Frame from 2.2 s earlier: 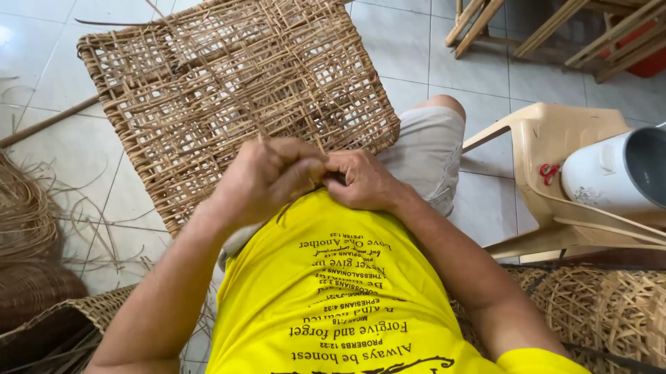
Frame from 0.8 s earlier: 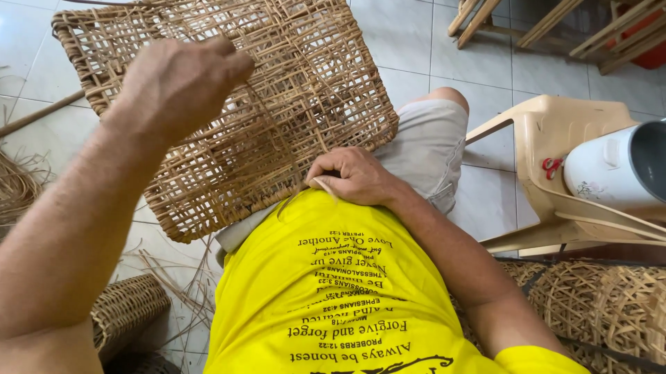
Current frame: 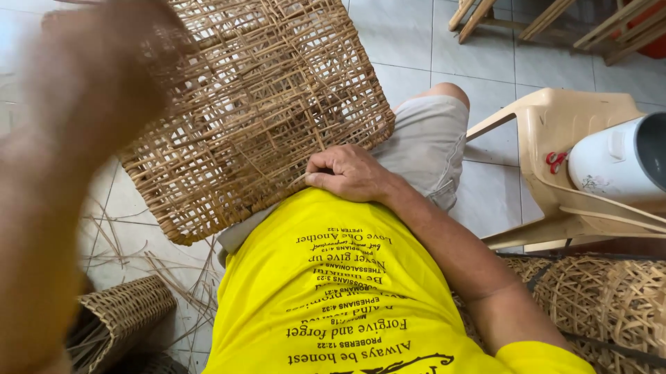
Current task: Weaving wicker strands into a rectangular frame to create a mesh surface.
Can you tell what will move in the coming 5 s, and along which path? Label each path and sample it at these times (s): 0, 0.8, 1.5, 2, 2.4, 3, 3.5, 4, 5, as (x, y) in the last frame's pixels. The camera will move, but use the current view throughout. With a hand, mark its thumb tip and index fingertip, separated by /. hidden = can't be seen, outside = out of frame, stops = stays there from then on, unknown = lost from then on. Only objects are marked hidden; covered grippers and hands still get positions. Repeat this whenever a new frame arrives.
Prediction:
rectangular woven wicker frame: (224, 99) (226, 100) (224, 94) (223, 95) (223, 96) (218, 98) (222, 97) (223, 99) (246, 102)
long thin wicker strand: (245, 119) (270, 159) (295, 120) (311, 94) (286, 57) (244, 115) (278, 118) (264, 92) (239, 53)
left hand: (278, 170)/(278, 156) (265, 204)/(267, 204) (290, 194)/(288, 185) (335, 143)/(318, 125) (285, 90)/(289, 95) (217, 59)/(223, 71) (276, 168)/(281, 163) (277, 147)/(270, 147) (255, 91)/(249, 94)
right hand: (306, 178)/(311, 185) (302, 193)/(305, 194) (303, 185)/(311, 187) (304, 195)/(317, 190) (304, 191)/(320, 194) (309, 179)/(325, 186) (312, 171)/(319, 175) (310, 168)/(324, 176) (343, 172)/(350, 174)

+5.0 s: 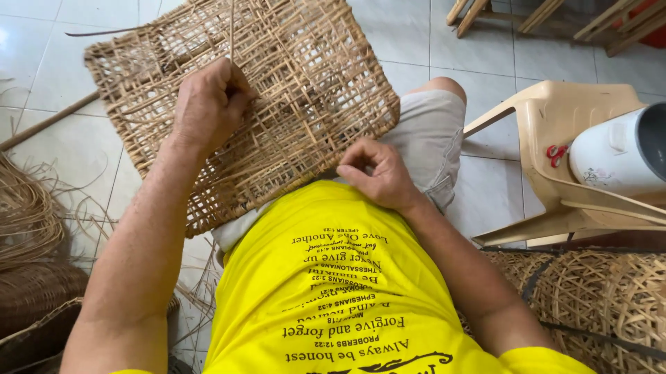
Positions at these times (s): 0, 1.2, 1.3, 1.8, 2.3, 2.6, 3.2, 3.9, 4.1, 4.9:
rectangular woven wicker frame: (241, 102) (254, 106) (255, 104) (256, 102) (250, 101) (251, 100) (248, 98) (248, 92) (242, 82) (253, 105)
left hand: (249, 90)/(244, 93) (265, 99)/(246, 67) (266, 131)/(225, 75) (302, 190)/(290, 189) (293, 193)/(280, 195) (288, 195)/(275, 198) (282, 187)/(277, 185) (270, 174)/(278, 105) (266, 156)/(267, 101) (300, 160)/(305, 149)
right hand: (340, 170)/(347, 172) (349, 130)/(332, 154) (352, 129)/(332, 148) (357, 136)/(354, 122) (355, 132)/(355, 123) (353, 131)/(353, 121) (353, 131)/(348, 129) (330, 98)/(312, 109) (331, 81)/(306, 94) (345, 139)/(328, 150)

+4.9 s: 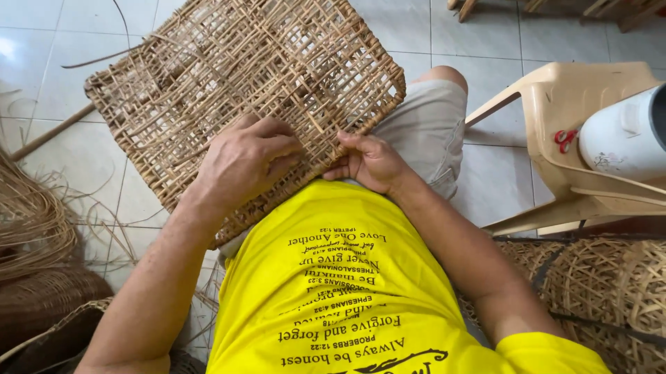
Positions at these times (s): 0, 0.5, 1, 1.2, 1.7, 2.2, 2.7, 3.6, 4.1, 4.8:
rectangular woven wicker frame: (246, 106) (237, 107) (237, 104) (237, 105) (242, 104) (242, 104) (238, 101) (158, 12) (172, 29) (258, 95)
left hand: (295, 160)/(300, 149) (299, 152)/(296, 148) (299, 139)/(288, 140) (275, 116)/(268, 111) (278, 99)/(250, 76) (278, 106)/(253, 78) (109, 134)/(104, 108) (15, 8)/outside (26, 23)/outside (164, 175)/(140, 135)
right hand: (342, 135)/(325, 148) (309, 168)/(306, 153) (317, 169)/(319, 155) (315, 172)/(317, 158) (358, 157)/(351, 146) (420, 84)/(422, 89) (367, 65)/(361, 26) outside outside (399, 108)/(406, 42)

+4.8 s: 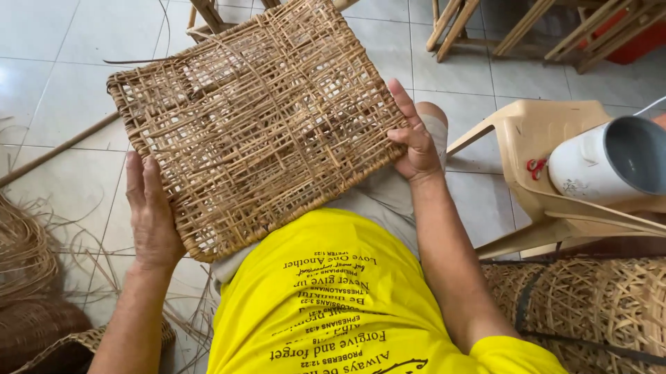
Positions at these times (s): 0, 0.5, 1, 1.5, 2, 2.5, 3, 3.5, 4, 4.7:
rectangular woven wicker frame: (260, 125) (246, 127) (239, 127) (238, 126) (236, 129) (237, 130) (242, 126) (240, 125) (229, 128) (230, 122)
left hand: (165, 198)/(150, 159) (146, 222)/(167, 167) (295, 130)/(265, 114) (272, 119)/(252, 67) (286, 157)/(281, 135) (293, 158)/(275, 152) (292, 150)/(276, 148) (295, 150)/(277, 147) (293, 158)/(280, 151) (245, 122)/(220, 98)
right hand: (386, 137)/(390, 81) (325, 199)/(308, 180) (308, 194)/(303, 184) (310, 191)/(323, 199) (312, 190)/(323, 200) (300, 188)/(302, 190) (319, 187)/(319, 188) (317, 184)/(318, 187) (363, 155)/(348, 154) (355, 173)/(349, 166)

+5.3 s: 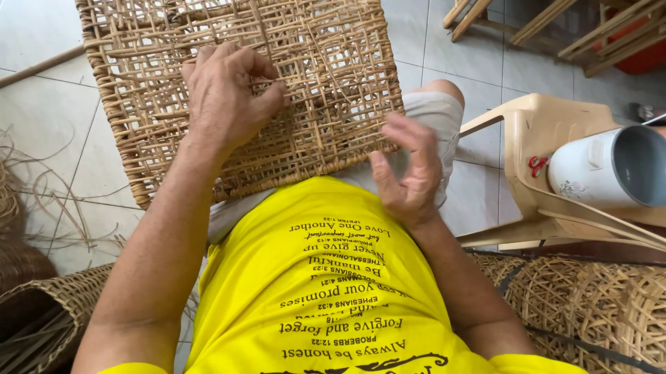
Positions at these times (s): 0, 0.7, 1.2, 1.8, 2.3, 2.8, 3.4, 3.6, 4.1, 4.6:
long thin wicker strand: (266, 50) (268, 80) (325, 78) (273, 95) (408, 104) (446, 174) (462, 217) (442, 237) (391, 242) (424, 266)
left hand: (281, 86)/(267, 82) (279, 114)/(263, 104) (274, 173)/(279, 163) (296, 160)/(285, 159) (296, 157)/(289, 149) (291, 160)/(287, 154) (283, 157)/(288, 149) (290, 153)/(290, 145) (308, 193)/(324, 178) (327, 222)/(338, 212)
right hand: (376, 153)/(384, 130) (290, 156)/(286, 154) (315, 140)/(299, 136) (290, 145)/(272, 145) (515, 103)/(453, 60) (580, 106)/(565, 74) (479, 141)/(487, 106) (446, 157)/(422, 136) (397, 248)/(367, 238) (368, 151)/(359, 118)

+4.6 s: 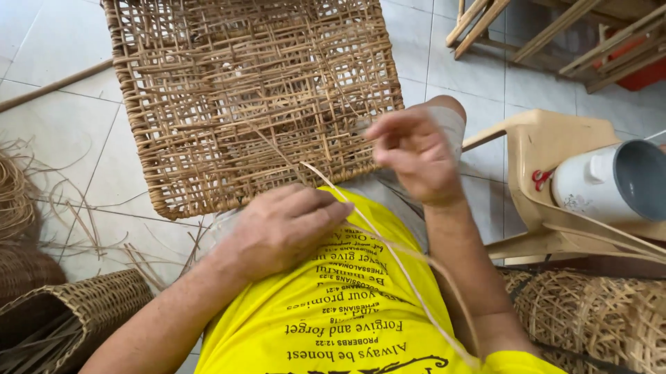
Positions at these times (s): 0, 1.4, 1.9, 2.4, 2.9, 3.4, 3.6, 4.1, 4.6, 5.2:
long thin wicker strand: (432, 265) (530, 299) (542, 310) (599, 254) (570, 251) (573, 255) (573, 256) (570, 308) (567, 307) (484, 309)
left hand: (338, 222)/(349, 213) (301, 156)/(307, 123) (303, 162)/(304, 156) (273, 164)/(279, 158) (288, 159)/(281, 159) (290, 159)/(279, 170) (293, 159)/(282, 168) (296, 166)/(283, 157) (285, 153)/(280, 157) (287, 153)/(300, 158)
right hand: (378, 155)/(370, 124) (359, 161)/(347, 154) (351, 143)/(340, 135) (336, 155)/(320, 154) (333, 172)/(320, 175) (334, 179)/(319, 182) (333, 179)/(318, 182) (343, 156)/(327, 151) (316, 168)/(306, 165) (308, 179)/(304, 176)

